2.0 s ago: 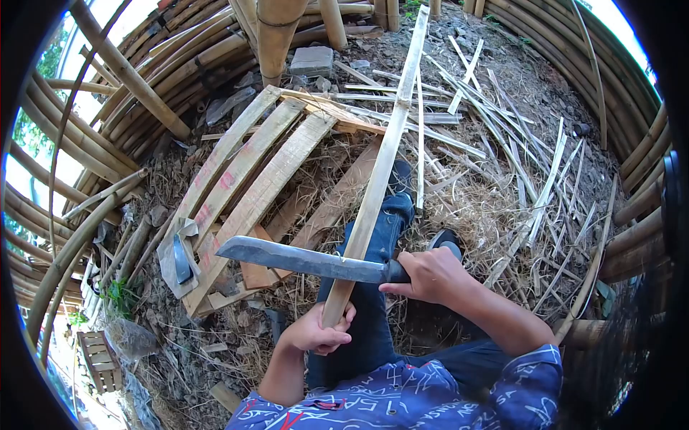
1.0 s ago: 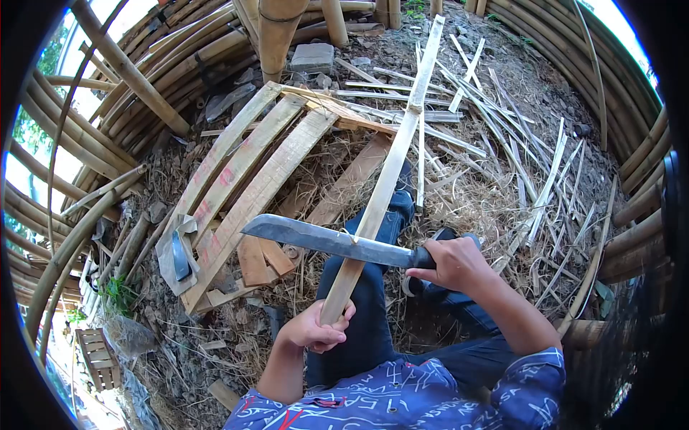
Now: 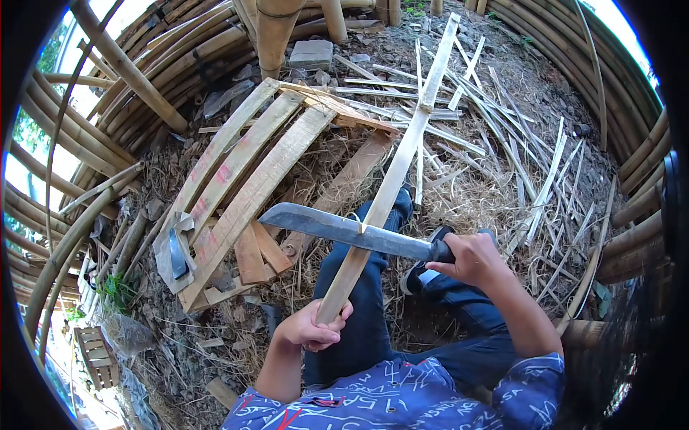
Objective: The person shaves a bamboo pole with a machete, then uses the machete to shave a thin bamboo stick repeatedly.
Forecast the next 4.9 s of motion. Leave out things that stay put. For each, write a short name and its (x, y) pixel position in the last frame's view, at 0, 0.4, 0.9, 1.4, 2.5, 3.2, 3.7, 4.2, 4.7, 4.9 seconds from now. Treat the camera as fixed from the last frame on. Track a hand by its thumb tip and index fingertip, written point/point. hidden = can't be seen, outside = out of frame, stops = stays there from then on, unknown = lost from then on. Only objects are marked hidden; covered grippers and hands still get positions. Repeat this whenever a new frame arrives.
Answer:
machete with black handle: (374, 238) (379, 237) (394, 231) (403, 230) (350, 212) (487, 195) (328, 278) (311, 281) (342, 239) (363, 221)
long flat bamboo strip: (397, 172) (398, 172) (397, 173) (405, 173) (389, 170) (368, 160) (378, 163) (376, 162) (387, 165) (378, 166)
right hand: (426, 264)/(455, 250) (434, 263)/(459, 248) (447, 261)/(471, 245) (457, 262)/(478, 242) (400, 234)/(428, 216) (509, 238)/(521, 242) (380, 306)/(406, 288) (359, 300)/(390, 278) (392, 265)/(423, 249) (409, 252)/(435, 239)

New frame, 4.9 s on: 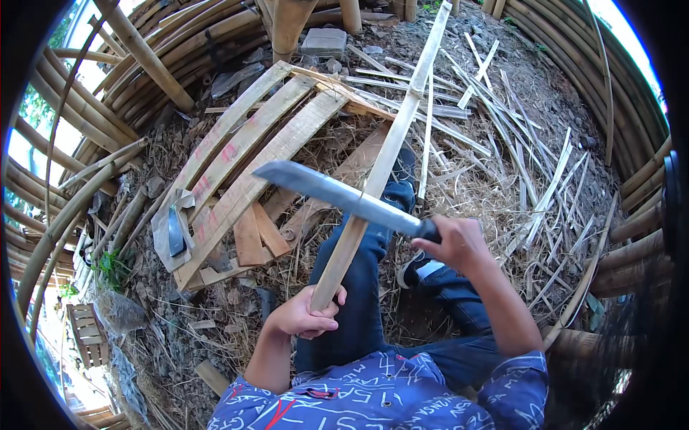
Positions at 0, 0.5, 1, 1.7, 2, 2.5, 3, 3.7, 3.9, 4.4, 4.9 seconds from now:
machete with black handle: (368, 207) (384, 209) (356, 209) (398, 189) (415, 189) (445, 175) (418, 185) (414, 142) (440, 137) (439, 137) (433, 131)
long flat bamboo strip: (388, 154) (409, 163) (410, 169) (407, 167) (415, 171) (410, 171) (412, 156) (397, 156) (407, 164) (405, 162) (408, 167)
left hand: (339, 323)/(342, 300) (335, 325)/(345, 302) (343, 324)/(344, 302) (331, 325)/(339, 302) (327, 328)/(337, 304) (322, 329)/(334, 303) (331, 328)/(334, 305) (322, 330)/(322, 306) (318, 335)/(322, 310) (320, 336)/(323, 313) (323, 339)/(324, 317)
right hand: (413, 242)/(439, 232) (433, 242)/(459, 231) (405, 242)/(434, 230) (449, 225)/(470, 213) (465, 226)/(484, 212) (487, 219)/(508, 212) (469, 227)/(487, 221) (459, 184)/(473, 179) (482, 178)/(500, 180) (480, 185)/(494, 182) (465, 178)/(482, 183)

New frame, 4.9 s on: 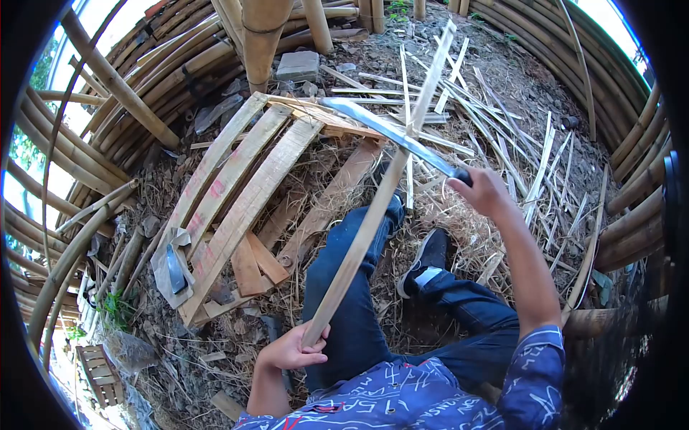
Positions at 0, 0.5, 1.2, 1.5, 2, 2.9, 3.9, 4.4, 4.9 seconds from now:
machete with black handle: (409, 143) (445, 131) (413, 190) (438, 183) (490, 168) (449, 269) (400, 279) (374, 287) (398, 260)
long flat bamboo strip: (389, 183) (402, 195) (422, 191) (421, 212) (440, 224) (359, 238) (420, 228) (435, 237) (432, 244)
left hand: (327, 358)/(326, 337) (319, 367)/(321, 347) (337, 363)/(335, 343) (328, 372)/(329, 354) (327, 390)/(328, 371) (347, 327)/(343, 313) (366, 318)/(365, 308) (376, 333)/(371, 324) (368, 339)/(362, 332)
right hand: (446, 184)/(464, 186) (477, 171)/(493, 174) (448, 240)/(463, 240) (470, 227)/(485, 228) (496, 224)/(507, 235) (446, 294)/(431, 310) (409, 321)/(411, 334) (396, 326)/(410, 330) (416, 299)/(430, 301)

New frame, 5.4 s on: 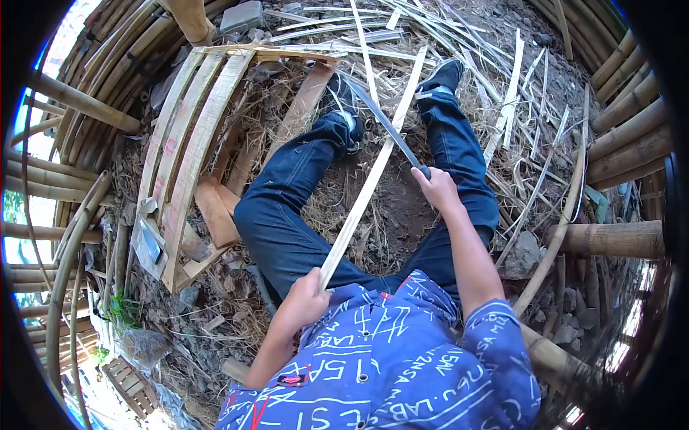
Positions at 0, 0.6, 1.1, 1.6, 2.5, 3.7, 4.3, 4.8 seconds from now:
machete with black handle: (394, 133) (319, 221) (362, 159) (381, 132) (368, 141) (362, 140) (411, 116) (348, 170)
long flat bamboo strip: (378, 168) (379, 161) (376, 164) (372, 171) (367, 164) (371, 167) (352, 172) (360, 150)
left hand: (324, 287)/(318, 280) (329, 283)/(328, 274) (324, 289)/(316, 281) (313, 303)/(310, 295) (308, 303)/(306, 296) (305, 304)/(296, 295) (291, 313)/(291, 306) (311, 267)/(294, 265)
right hand: (414, 166)/(426, 179) (361, 252)/(381, 250) (393, 190)/(411, 192) (403, 160)/(418, 167) (401, 182)/(413, 183) (392, 170)/(408, 176) (421, 143)/(437, 155) (372, 212)/(380, 229)

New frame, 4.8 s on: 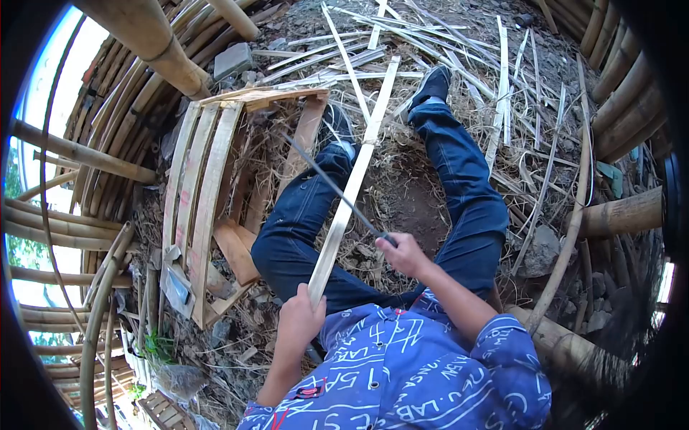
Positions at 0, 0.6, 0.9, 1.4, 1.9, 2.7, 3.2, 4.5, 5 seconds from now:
machete with black handle: (347, 201) (310, 255) (323, 236) (346, 197) (364, 170) (368, 165) (364, 178) (367, 173) (360, 165)
long flat bamboo strip: (355, 181) (367, 183) (366, 190) (365, 194) (363, 202) (361, 207) (360, 205) (359, 205) (354, 208)
left hand: (324, 296)/(308, 295) (348, 297)/(336, 290) (344, 304)/(334, 296) (339, 308)/(330, 300) (335, 323)/(325, 315) (327, 336)/(316, 327) (328, 331)/(316, 323) (324, 335)/(314, 328) (321, 337)/(311, 330)
right hand: (375, 238)/(386, 253) (350, 286)/(363, 286) (362, 266)/(376, 265) (378, 226)/(395, 226) (388, 191)/(408, 192) (391, 184)/(413, 180) (398, 209)/(410, 207) (396, 199)/(409, 206) (386, 192)/(404, 191)

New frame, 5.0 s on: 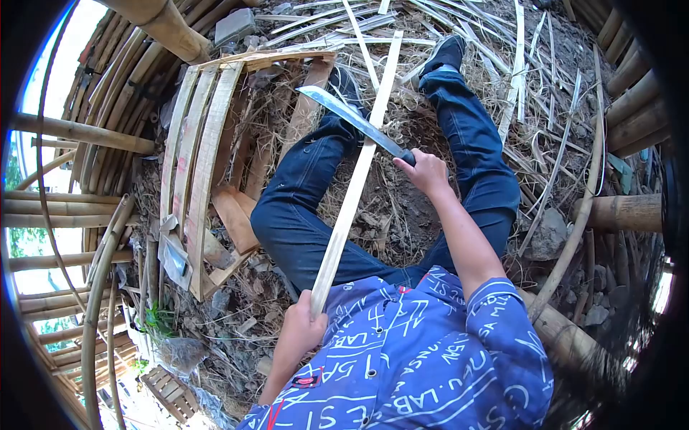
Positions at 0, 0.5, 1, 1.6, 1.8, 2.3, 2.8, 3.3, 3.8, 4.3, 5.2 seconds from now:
machete with black handle: (368, 129) (405, 118) (374, 127) (401, 125) (414, 134) (398, 145) (392, 171) (407, 178) (343, 193) (305, 229) (351, 163)
long flat bamboo strip: (361, 173) (360, 171) (360, 173) (345, 188) (354, 182) (353, 183) (346, 184) (351, 177) (356, 165) (362, 169) (351, 180)
left hand: (322, 311)/(312, 303) (323, 308)/(311, 300) (323, 311)/(321, 300) (305, 320)/(307, 311) (321, 317)/(320, 307) (320, 318)/(321, 307) (314, 312)/(322, 299) (323, 305)/(326, 295) (335, 283)/(318, 277) (343, 285)/(330, 275) (331, 301)/(318, 292)
right hand: (395, 158)/(413, 159) (425, 156)/(434, 169) (400, 161)/(413, 171) (407, 148)/(402, 171) (420, 154)/(410, 178) (407, 168)/(399, 193) (411, 190)/(397, 221) (425, 202)/(407, 233) (379, 241)/(389, 255) (351, 260)/(371, 254) (385, 188)/(406, 186)

